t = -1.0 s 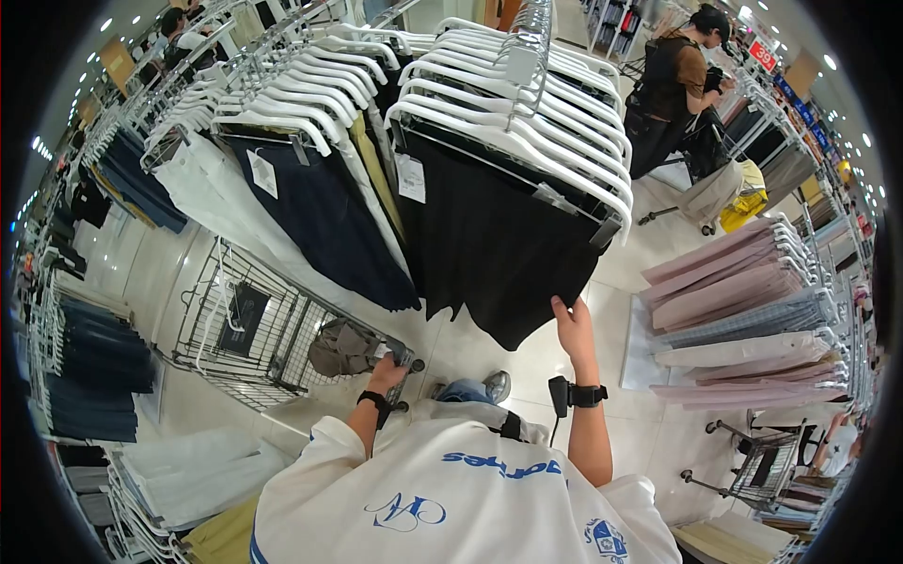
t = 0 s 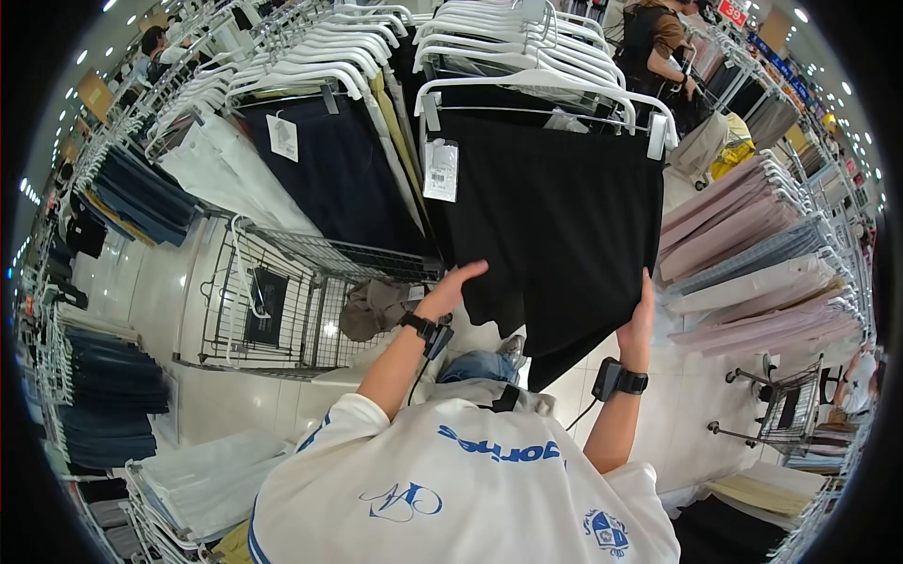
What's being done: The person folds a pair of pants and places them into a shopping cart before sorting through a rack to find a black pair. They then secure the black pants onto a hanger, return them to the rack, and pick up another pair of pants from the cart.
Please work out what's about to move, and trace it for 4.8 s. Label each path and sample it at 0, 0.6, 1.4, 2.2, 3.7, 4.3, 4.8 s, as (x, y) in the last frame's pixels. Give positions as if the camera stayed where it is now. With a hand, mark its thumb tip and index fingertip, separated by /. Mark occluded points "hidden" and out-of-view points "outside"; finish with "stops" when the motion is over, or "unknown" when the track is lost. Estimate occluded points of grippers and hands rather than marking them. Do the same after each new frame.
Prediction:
black pants on white hanger: (547, 226) (519, 236) (523, 234) (544, 246) (505, 194) (504, 172) (552, 224)
left hand: (480, 263)/(492, 261) (423, 315)/(437, 306) (481, 324)/(487, 307) (524, 314)/(535, 294) (460, 331)/(488, 344) (440, 329)/(471, 342) (389, 304)/(397, 326)
right hand: (647, 272)/(627, 262) (620, 293)/(601, 283) (542, 351)/(531, 328) (512, 385)/(500, 371) (577, 104)/(593, 110) (633, 78)/(646, 90) (722, 196)/(724, 203)

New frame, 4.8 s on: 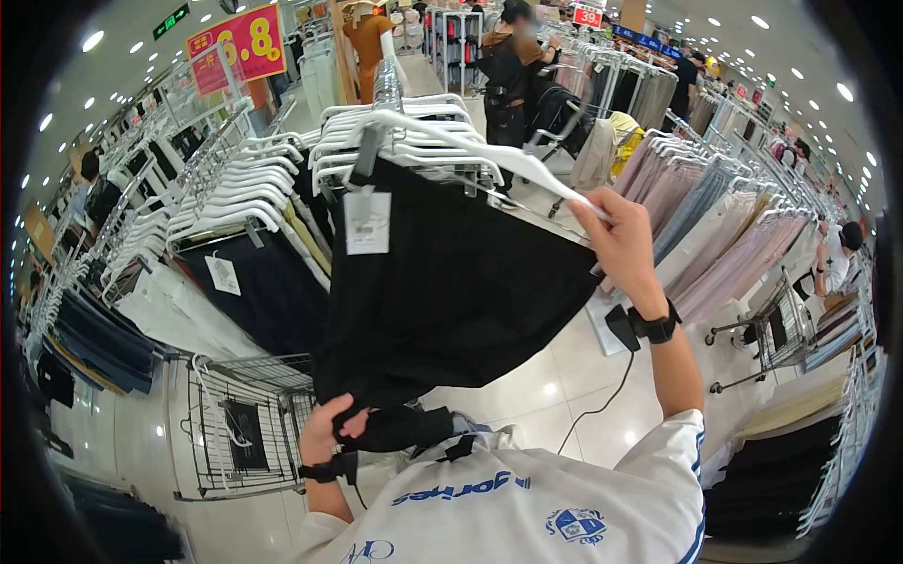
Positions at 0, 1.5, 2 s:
black pants on white hanger: (444, 289) (279, 396) (232, 513)
left hand: (346, 394)/(359, 411) (261, 462)/(256, 448) (169, 495)/(166, 482)
right hand: (573, 205)/(581, 208) (366, 342)/(384, 340) (264, 472)/(278, 472)

